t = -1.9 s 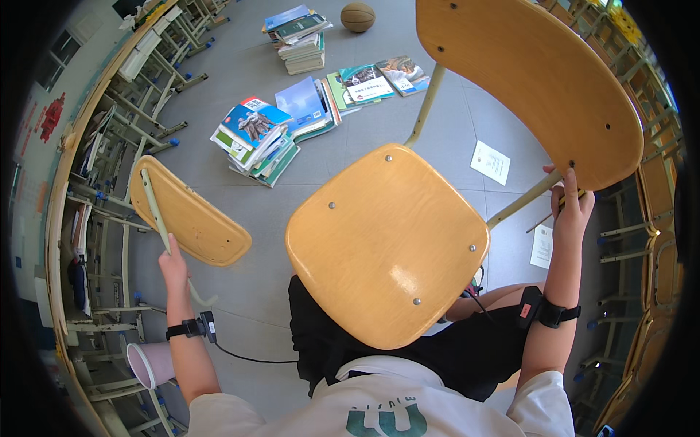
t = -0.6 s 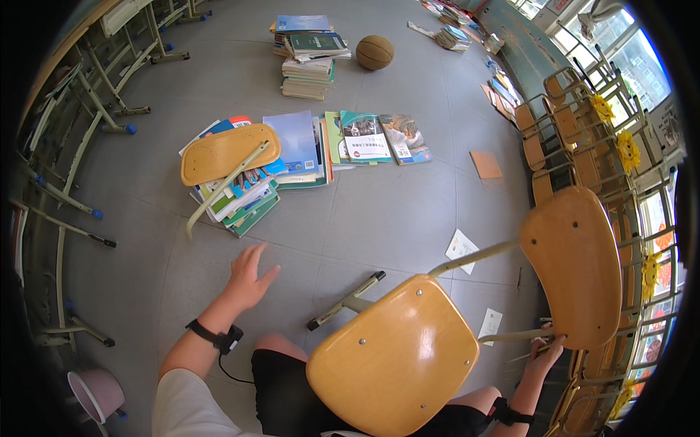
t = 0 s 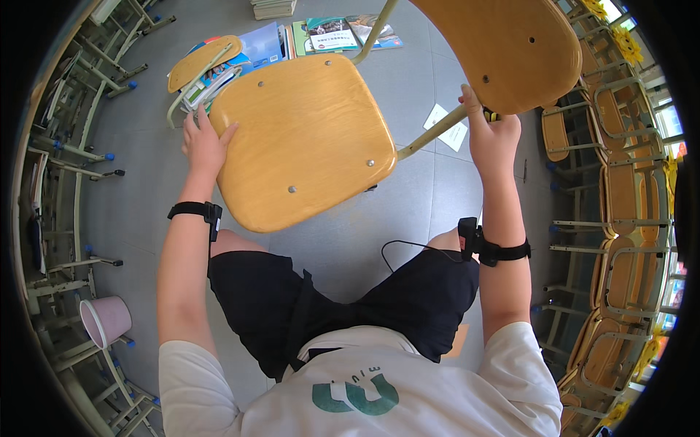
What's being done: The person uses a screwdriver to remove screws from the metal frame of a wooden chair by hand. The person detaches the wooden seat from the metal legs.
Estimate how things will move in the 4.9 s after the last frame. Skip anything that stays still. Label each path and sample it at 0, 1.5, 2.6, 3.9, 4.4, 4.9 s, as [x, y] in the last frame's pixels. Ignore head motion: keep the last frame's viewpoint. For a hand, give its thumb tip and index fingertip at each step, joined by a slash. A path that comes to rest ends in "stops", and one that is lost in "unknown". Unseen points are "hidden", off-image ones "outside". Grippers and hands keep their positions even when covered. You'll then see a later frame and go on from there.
wooden chair with metal frame: [328, 131] [365, 159] [303, 159] [351, 172] [353, 176] [339, 171]
yellow and black screwdriver: [488, 116] [405, 339] [397, 354] [450, 317] [455, 299] [442, 331]
left hand: [243, 137]/[211, 108] [186, 317]/[168, 227] [319, 269]/[301, 237] [371, 256]/[374, 225] [370, 253]/[369, 220] [361, 254]/[352, 239]
right hand: [464, 98]/[468, 106] [403, 351]/[417, 350] [393, 373]/[409, 374] [454, 336]/[461, 314] [460, 318]/[480, 325] [444, 341]/[467, 344]

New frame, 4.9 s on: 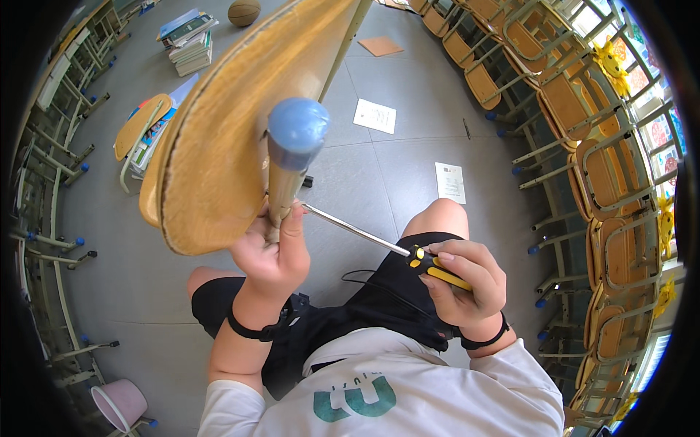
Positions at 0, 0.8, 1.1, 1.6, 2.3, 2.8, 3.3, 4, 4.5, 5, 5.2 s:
wooden chair with metal frame: [252, 137] [233, 126] [227, 129] [234, 134] [235, 140] [240, 147] [242, 148] [243, 152] [247, 149] stops
yellow and black screwdriver: [413, 258] [401, 265] [398, 268] [394, 259] [400, 259] [400, 253] [399, 259] [406, 255] [403, 248] [410, 251] [408, 261]
left hand: [297, 207]/[283, 195] [289, 207]/[253, 193] [291, 209]/[259, 195] [291, 211]/[259, 192] [292, 207]/[266, 198] [295, 206]/[276, 200] [295, 206]/[267, 197] [296, 208]/[269, 196] [303, 210]/[279, 191] [300, 208]/[270, 194] [301, 208]/[273, 196]
right hand: [425, 271]/[445, 256] [409, 275]/[426, 268] [402, 279]/[419, 274] [416, 264]/[404, 266] [413, 270]/[412, 262] [405, 268]/[409, 262] [408, 261]/[425, 256] [409, 275]/[424, 266] [415, 251]/[415, 243] [411, 262]/[425, 241] [422, 251]/[403, 288]

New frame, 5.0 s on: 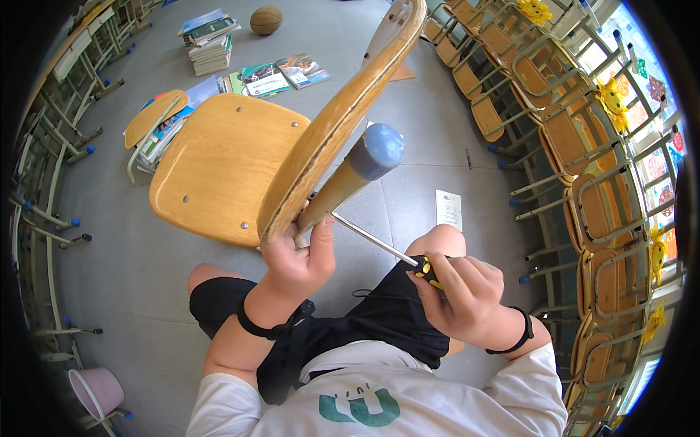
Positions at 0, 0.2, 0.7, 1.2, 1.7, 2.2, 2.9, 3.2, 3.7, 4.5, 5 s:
wooden chair with metal frame: [279, 158] [279, 161] [277, 160] [279, 155] [281, 149] [288, 123] [274, 124] [272, 132] [271, 149] [271, 143] [270, 142]
yellow and black screwdriver: [419, 265] [417, 274] [409, 269] [412, 262] [409, 265] [398, 269] [397, 267] [406, 266] [409, 259] [402, 258] [397, 264]
left hand: [321, 218]/[295, 202] [321, 218]/[297, 204] [325, 221]/[303, 198] [324, 220]/[303, 199] [314, 218]/[288, 204] [307, 219]/[288, 213] [312, 219]/[286, 209] [313, 217]/[287, 207] [316, 216]/[287, 201] [283, 228]/[272, 188] [289, 209]/[289, 186]
right hand: [419, 275]/[433, 257] [431, 266]/[411, 299] [425, 267]/[400, 286] [424, 263]/[406, 269] [409, 274]/[405, 266] [403, 277]/[396, 268] [407, 262]/[398, 294] [405, 281]/[426, 272] [408, 274]/[421, 253] [403, 272]/[404, 261] [401, 274]/[413, 264]

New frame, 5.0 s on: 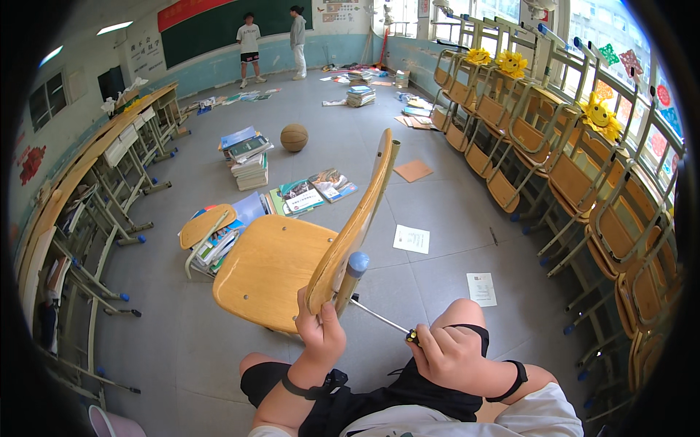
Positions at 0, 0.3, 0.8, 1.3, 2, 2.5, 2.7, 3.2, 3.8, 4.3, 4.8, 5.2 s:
right hand: [414, 341]/[422, 332] [413, 335]/[401, 366] [411, 336]/[402, 344] [409, 342]/[419, 330] [412, 334]/[401, 347] [411, 337]/[414, 331] [411, 338]/[407, 348] [409, 342]/[398, 352] [410, 348]/[408, 351] [417, 332]/[404, 353] [414, 334]/[404, 354] [409, 340]/[417, 327]

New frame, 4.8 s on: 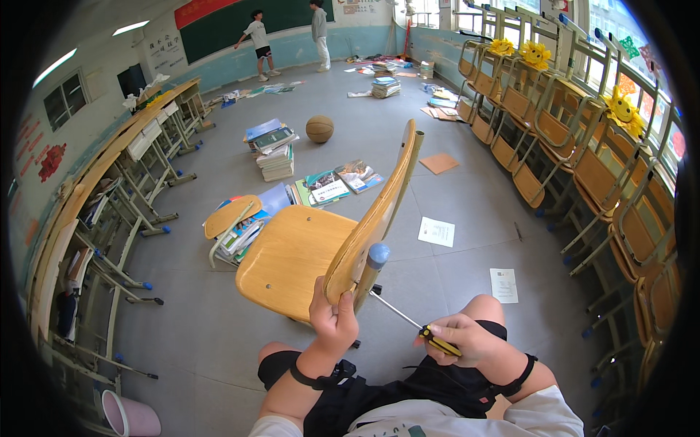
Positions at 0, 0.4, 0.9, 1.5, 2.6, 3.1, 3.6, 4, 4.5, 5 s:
wooden chair with metal frame: [328, 249] [330, 244] [346, 236] [336, 222] [340, 230] [329, 240] stops
yellow and black screwdriver: [424, 331] [427, 324] [424, 326] [411, 322] [412, 344] [425, 323] [428, 326] stops
left hand: [346, 291]/[345, 280] [334, 290]/[336, 276] [323, 292]/[326, 279] [300, 286]/[306, 282] [322, 286]/[327, 275] [329, 290]/[332, 278] [332, 291]/[336, 279] stops
right hand: [429, 326]/[417, 346] [423, 331]/[432, 319] [425, 332]/[431, 318] [407, 335]/[417, 327] [414, 352]/[409, 352] [428, 335]/[426, 314] [431, 337]/[429, 316] [433, 337]/[430, 316] [433, 339]/[430, 317] [435, 337]/[434, 314]

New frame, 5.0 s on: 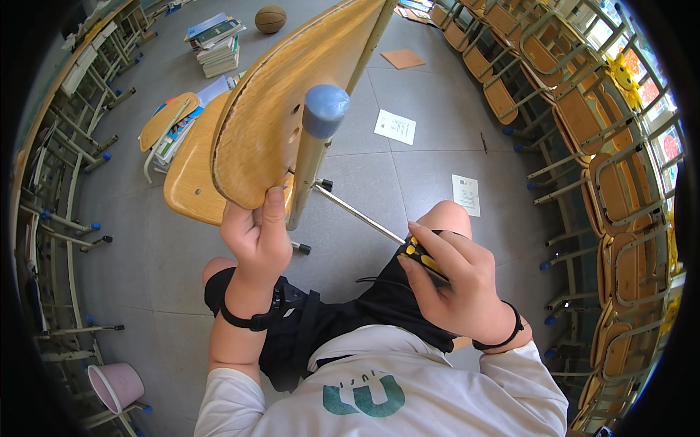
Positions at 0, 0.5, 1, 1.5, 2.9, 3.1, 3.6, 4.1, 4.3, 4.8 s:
yellow and black screwdriver: [407, 246] [402, 247] [409, 243] [409, 232] [399, 240] [396, 246] [392, 246] [396, 252] [398, 237] [403, 234]
right hand: [412, 260]/[414, 229] [408, 254]/[419, 237] [404, 249]/[422, 238] [401, 263]/[414, 273] [398, 252]/[409, 239] [399, 244]/[410, 239] [392, 245]/[392, 245] [397, 248]/[389, 254] [391, 258]/[402, 241] [395, 251]/[401, 260]

